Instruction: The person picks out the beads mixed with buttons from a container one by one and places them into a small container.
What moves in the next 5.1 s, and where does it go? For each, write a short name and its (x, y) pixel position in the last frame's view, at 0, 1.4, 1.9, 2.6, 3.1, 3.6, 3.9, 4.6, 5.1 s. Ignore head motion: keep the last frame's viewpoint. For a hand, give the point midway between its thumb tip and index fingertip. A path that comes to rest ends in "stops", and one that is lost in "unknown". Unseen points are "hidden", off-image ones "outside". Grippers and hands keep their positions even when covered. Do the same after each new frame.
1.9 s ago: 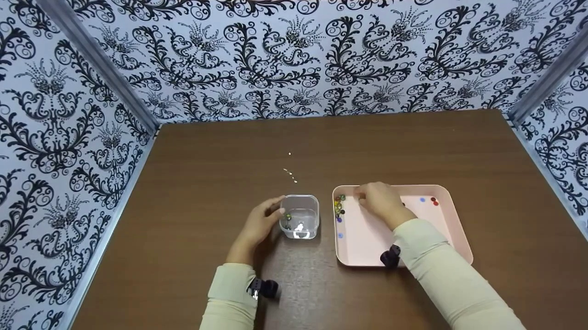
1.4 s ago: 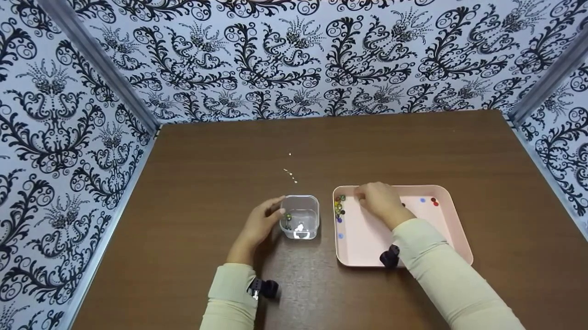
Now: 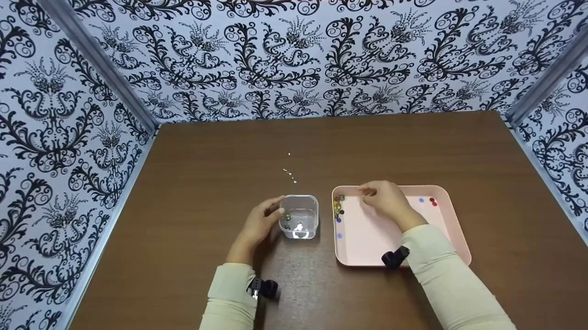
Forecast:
yellow-green glass bead: (362, 195) (362, 188) (360, 186) (359, 187) (354, 188) (350, 188) (347, 188) (341, 189) (335, 190)
right hand: (364, 196) (364, 184) (364, 183) (362, 184) (358, 184) (353, 185) (351, 185) (344, 185) (339, 187)

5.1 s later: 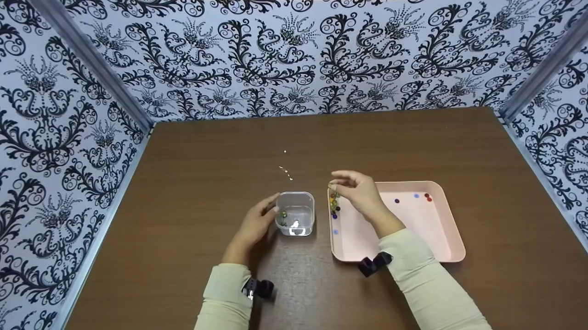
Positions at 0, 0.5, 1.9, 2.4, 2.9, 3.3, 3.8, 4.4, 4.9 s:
yellow-green glass bead: (331, 186) (324, 188) (307, 197) (302, 200) (299, 202) (295, 203) (293, 205) (291, 207) (283, 212)
right hand: (334, 184) (327, 187) (311, 196) (306, 199) (301, 201) (297, 202) (295, 205) stops

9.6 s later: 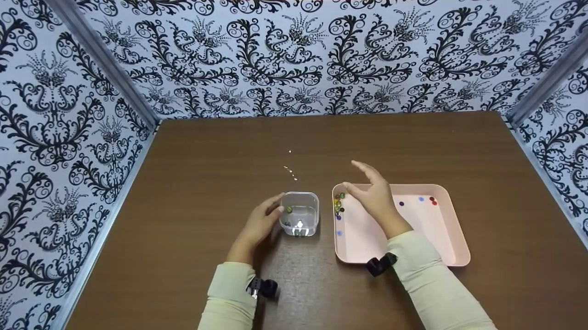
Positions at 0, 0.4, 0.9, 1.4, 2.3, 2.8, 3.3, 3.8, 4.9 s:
right hand: (350, 175) (352, 174) (353, 176) (353, 179) (351, 188) (348, 193) (347, 195) (345, 198) (342, 200)

